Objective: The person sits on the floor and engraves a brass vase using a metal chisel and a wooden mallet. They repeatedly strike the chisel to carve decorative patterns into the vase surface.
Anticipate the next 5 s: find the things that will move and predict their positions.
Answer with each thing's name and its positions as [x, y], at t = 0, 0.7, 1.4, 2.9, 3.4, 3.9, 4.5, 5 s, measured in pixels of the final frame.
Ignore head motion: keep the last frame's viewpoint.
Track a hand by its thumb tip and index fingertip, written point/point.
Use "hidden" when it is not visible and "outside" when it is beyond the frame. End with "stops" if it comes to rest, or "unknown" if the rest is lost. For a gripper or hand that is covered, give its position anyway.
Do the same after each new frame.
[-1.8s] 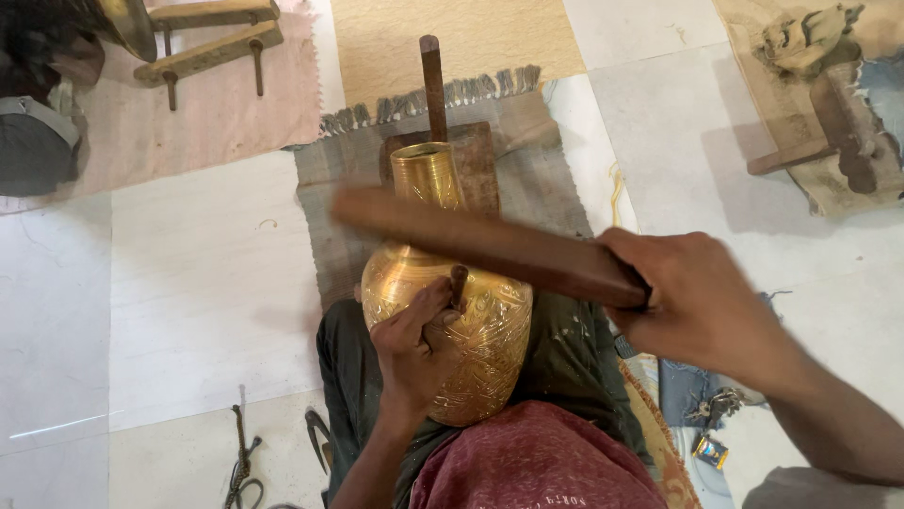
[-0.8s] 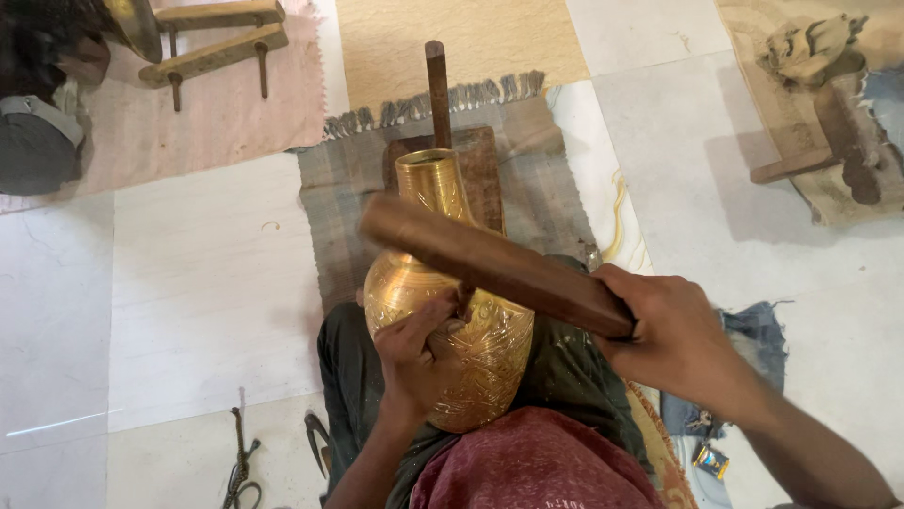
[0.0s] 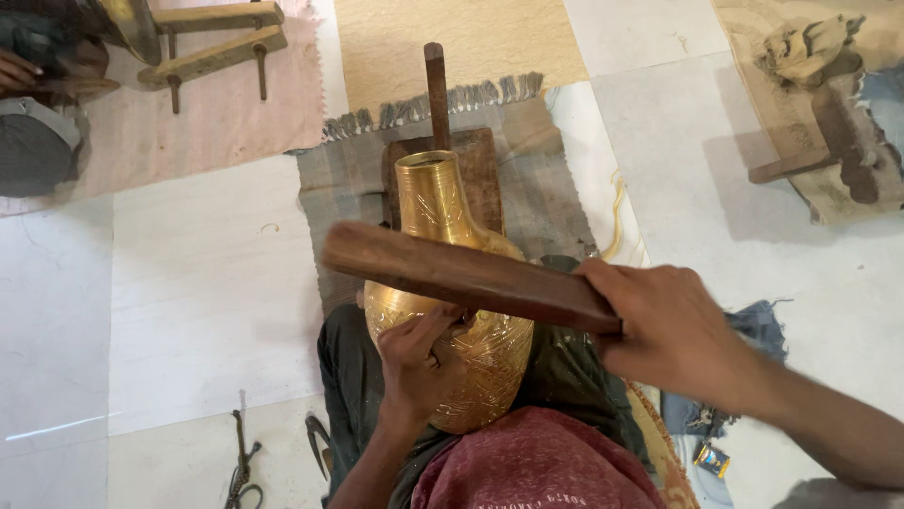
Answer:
dark wooden mallet stick: [473, 279] [481, 280] [483, 283] [481, 293] [495, 302] [580, 311] [524, 285] [553, 235]
small metal chisel: [465, 317] [464, 315] [463, 317] hidden hidden [428, 277] [471, 302] [470, 303]
left hand: [442, 337]/[458, 296] [438, 334]/[453, 301] [442, 329]/[455, 307] [443, 341]/[467, 315] [453, 343]/[465, 328] [444, 309]/[430, 271] [435, 322]/[455, 286] [435, 326]/[458, 288]
right hand: [598, 343]/[579, 300] [603, 331]/[591, 292] [600, 348]/[584, 302] [601, 354]/[590, 320] [613, 369]/[608, 327] [556, 391]/[568, 377] [561, 351]/[568, 320] [605, 330]/[602, 305]

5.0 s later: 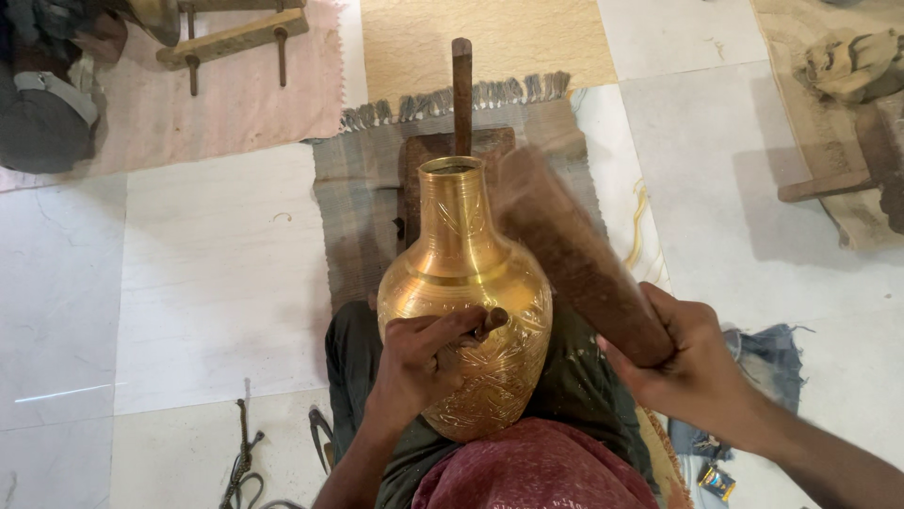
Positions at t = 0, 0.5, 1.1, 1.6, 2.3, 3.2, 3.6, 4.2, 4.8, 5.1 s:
dark wooden mallet stick: [582, 257] [505, 306] [559, 276] [503, 207] [452, 260] [455, 266] [459, 178] [451, 237] [451, 274] [467, 269]
small metal chisel: [490, 322] [477, 334] [434, 279] [445, 284] [456, 307] [461, 311] [449, 291] [461, 295] [457, 313] [457, 312]
left hand: [452, 344]/[479, 307] [449, 331]/[481, 319] [447, 312]/[438, 270] [441, 323]/[439, 272] [451, 342]/[452, 289] [436, 320]/[462, 295] [438, 312]/[444, 282] [447, 339]/[452, 288] [439, 318]/[460, 292] [441, 315]/[454, 294]
right hand: [631, 362]/[630, 336] [617, 361]/[601, 309] [556, 371]/[564, 346] [555, 297]/[560, 276] [577, 274]/[566, 251] [581, 286]/[568, 260] [561, 271]/[560, 246] [583, 288]/[569, 262] [593, 302]/[575, 272] [588, 276]/[575, 251]

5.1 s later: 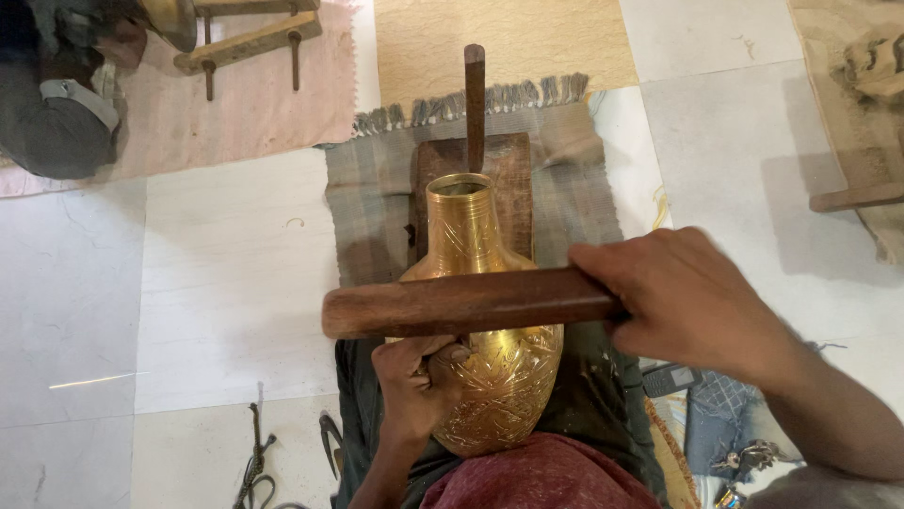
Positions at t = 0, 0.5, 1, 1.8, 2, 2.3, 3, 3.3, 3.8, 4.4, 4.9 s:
dark wooden mallet stick: [472, 303] [458, 313] [492, 247] [484, 312] [576, 233] [596, 288] [585, 309] [555, 271] [565, 294] [529, 286] [430, 291]
small metal chisel: [462, 342] [465, 336] [468, 330] [471, 348] [440, 302] [469, 317] [481, 322] [480, 324] [429, 286] [465, 324] [484, 336]
left hand: [446, 343]/[459, 325] [452, 359]/[469, 331] [448, 343]/[462, 324] [469, 372]/[472, 335] [449, 334]/[439, 291] [443, 324]/[474, 302] [437, 335]/[467, 323] [435, 336]/[470, 320] [427, 310]/[420, 273] [470, 346]/[454, 310] [481, 335]/[463, 315]
right hand: [598, 314]/[585, 288] [590, 335]/[583, 302] [605, 332]/[596, 303] [617, 357]/[600, 318] [566, 348]/[579, 333] [578, 394]/[592, 361] [617, 360]/[627, 346] [608, 361]/[600, 320] [577, 384]/[580, 353] [576, 363]/[584, 331] [617, 311]/[590, 294]

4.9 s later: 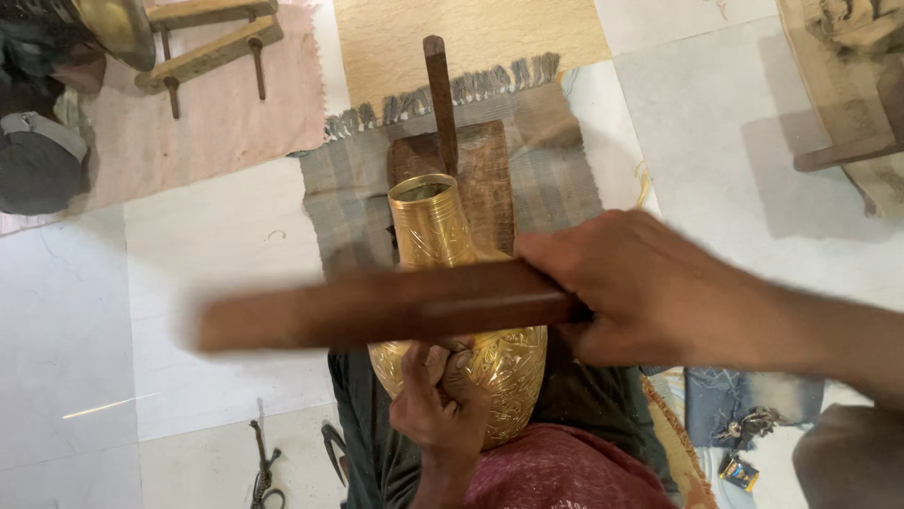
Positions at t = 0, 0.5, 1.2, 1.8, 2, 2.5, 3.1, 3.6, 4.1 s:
dark wooden mallet stick: [391, 307] [421, 315] [385, 310] [415, 297] [328, 209] [449, 266] [455, 320] [442, 293] [471, 318]
small metal chisel: [455, 345] [459, 344] [458, 342] [450, 337] [439, 328] [459, 329] [461, 336] [463, 342] hidden
left hand: [453, 344]/[431, 326] [453, 351]/[436, 324] [447, 354]/[436, 319] [438, 348]/[433, 312] [443, 340]/[422, 313] [442, 350]/[456, 318] [439, 361]/[458, 333] [434, 366]/[446, 330] [445, 364]/[462, 337]
right hand: [583, 310]/[555, 294] [587, 303]/[557, 282] [583, 304]/[549, 288] [578, 284]/[550, 268] [570, 283]/[544, 260] [560, 306]/[540, 272] [608, 321]/[569, 292] [592, 327]/[573, 299] [617, 335]/[582, 299]

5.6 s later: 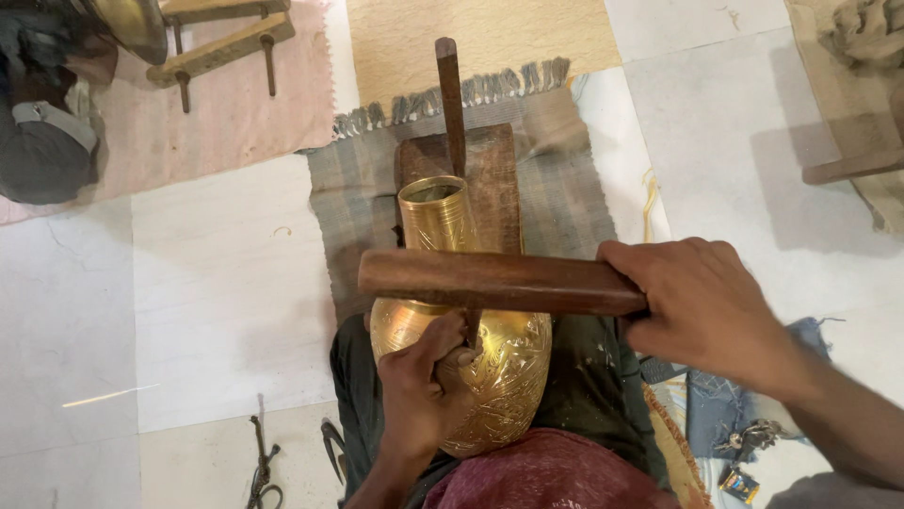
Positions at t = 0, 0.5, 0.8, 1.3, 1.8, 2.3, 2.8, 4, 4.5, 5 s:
dark wooden mallet stick: [501, 281] [540, 300] [571, 263] [565, 295] [568, 310] [638, 234] [638, 254] [376, 423] [297, 440] [304, 417]
small metal chisel: [472, 327] [486, 331] [494, 325] [499, 328] [494, 329] [498, 319] [400, 301] hidden hidden [388, 412]
engraved brass vase: [456, 324] [456, 324] [456, 324] [456, 324] [456, 324] [456, 324] [456, 324] [451, 345] stops
left hand: [448, 354]/[458, 310] [452, 350]/[484, 322] [445, 347]/[482, 320] [447, 353]/[485, 321] [452, 349]/[491, 320] [454, 332]/[487, 307] [421, 337]/[402, 295] [402, 429]/[378, 399] [403, 430]/[368, 392] [395, 429]/[371, 400]
right hand: [631, 316]/[609, 289] [628, 346]/[620, 325] [636, 355]/[623, 325] [621, 365]/[616, 334] [638, 377]/[628, 351] [643, 354]/[643, 338] [590, 354]/[596, 344] [508, 476]/[468, 410] [456, 459]/[432, 419] [475, 445]/[446, 396]

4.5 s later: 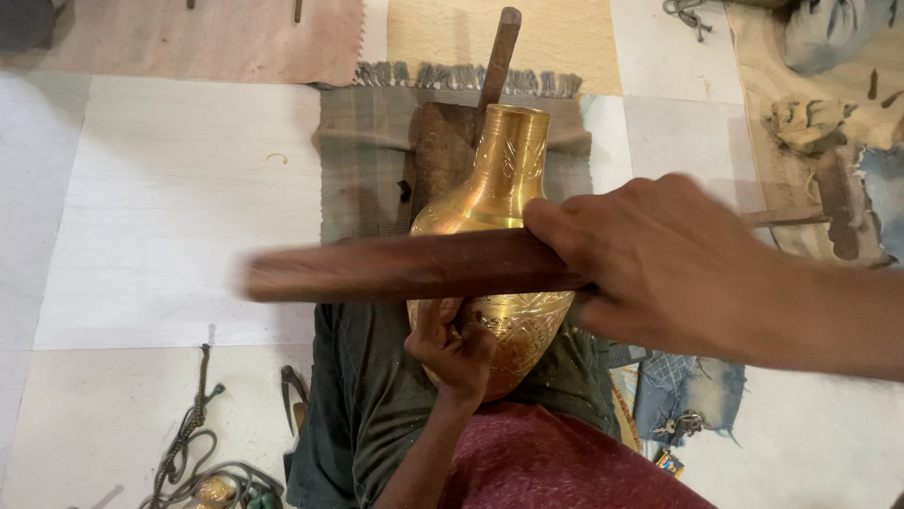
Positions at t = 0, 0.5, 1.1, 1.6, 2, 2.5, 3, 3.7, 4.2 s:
dark wooden mallet stick: [417, 266] [414, 254] [376, 230] [429, 249] [403, 241] [431, 209] [417, 201] [478, 254] [468, 256]
small metal chisel: hidden [460, 291] [472, 287] [471, 288] [484, 287] [480, 282] [489, 283] [504, 289] [502, 292]
left hand: [465, 315]/[444, 269] [459, 313]/[450, 274] [469, 307]/[473, 276] [463, 305]/[463, 273] [471, 303]/[484, 274] [469, 308]/[466, 265] [478, 298]/[483, 272] [486, 299]/[496, 274] [485, 299]/[485, 272]
right hand: [601, 282]/[572, 252] [604, 283]/[577, 242] [611, 280]/[580, 254] [628, 280]/[601, 248] [597, 284]/[578, 238] [613, 289]/[592, 246] [624, 283]/[594, 245] [653, 269]/[614, 239] [647, 290]/[614, 243]

